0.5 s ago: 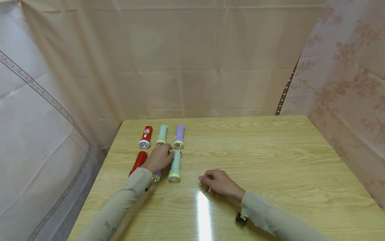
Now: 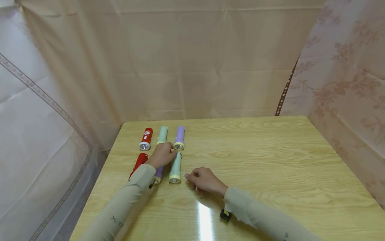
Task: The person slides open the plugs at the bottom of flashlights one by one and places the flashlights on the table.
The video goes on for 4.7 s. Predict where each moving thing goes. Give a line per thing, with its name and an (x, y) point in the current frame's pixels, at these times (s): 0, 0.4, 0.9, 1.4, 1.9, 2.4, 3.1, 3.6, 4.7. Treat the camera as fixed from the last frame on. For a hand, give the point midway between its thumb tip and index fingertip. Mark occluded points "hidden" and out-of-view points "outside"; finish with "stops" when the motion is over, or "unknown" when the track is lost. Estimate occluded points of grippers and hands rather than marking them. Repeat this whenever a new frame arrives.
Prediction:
mint green flashlight: (176, 169) (176, 169) (176, 169) (176, 169) (177, 169) (178, 168) (179, 168) (183, 169) (193, 169)
left hand: (176, 151) (178, 154) (178, 157) (179, 156) (178, 154) (179, 153) (179, 152) (183, 153) (191, 154)
right hand: (189, 180) (182, 178) (177, 177) (177, 178) (179, 177) (180, 177) (182, 177) (186, 178) (196, 179)

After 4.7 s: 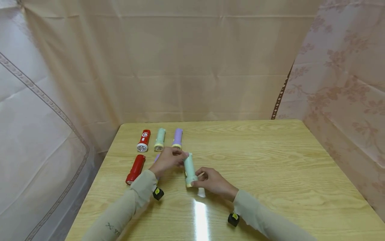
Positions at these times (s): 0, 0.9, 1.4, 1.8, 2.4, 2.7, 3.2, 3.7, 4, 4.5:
mint green flashlight: (190, 170) (202, 173) (208, 175) (211, 175) (212, 174) (213, 173) (214, 173) (216, 175) stops
left hand: (189, 155) (200, 158) (205, 159) (208, 159) (209, 158) (210, 158) (213, 160) (217, 165) (219, 168) (220, 170)
right hand: (193, 180) (206, 182) (213, 185) (215, 184) (216, 184) (216, 183) (216, 181) stops

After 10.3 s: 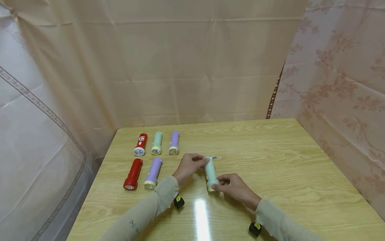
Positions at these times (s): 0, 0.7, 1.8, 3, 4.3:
mint green flashlight: (211, 175) (219, 165) (235, 159) (246, 153) (253, 150)
left hand: (208, 158) (217, 151) (231, 146) (242, 141) (250, 138)
right hand: (214, 184) (222, 174) (237, 166) (249, 160) (257, 156)

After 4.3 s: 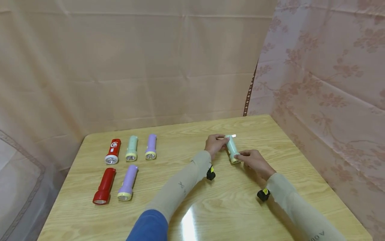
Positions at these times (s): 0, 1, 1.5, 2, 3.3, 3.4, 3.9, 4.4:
left hand: (229, 137) (229, 140) (229, 141) (228, 142) (221, 147) (219, 148) (210, 153) (199, 167)
right hand: (236, 155) (237, 153) (238, 153) (239, 151) (242, 146) (239, 147) (226, 156) (214, 169)

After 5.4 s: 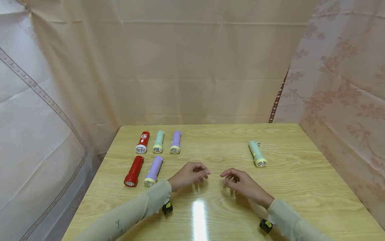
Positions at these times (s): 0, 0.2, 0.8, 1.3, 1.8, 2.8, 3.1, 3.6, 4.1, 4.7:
left hand: (210, 173) (207, 171) (194, 160) (176, 151) (162, 147) (153, 150) (155, 152) (158, 155) (160, 157) (160, 160)
right hand: (223, 179) (221, 179) (213, 178) (204, 180) (190, 185) (169, 176) (163, 175) (159, 176) stops

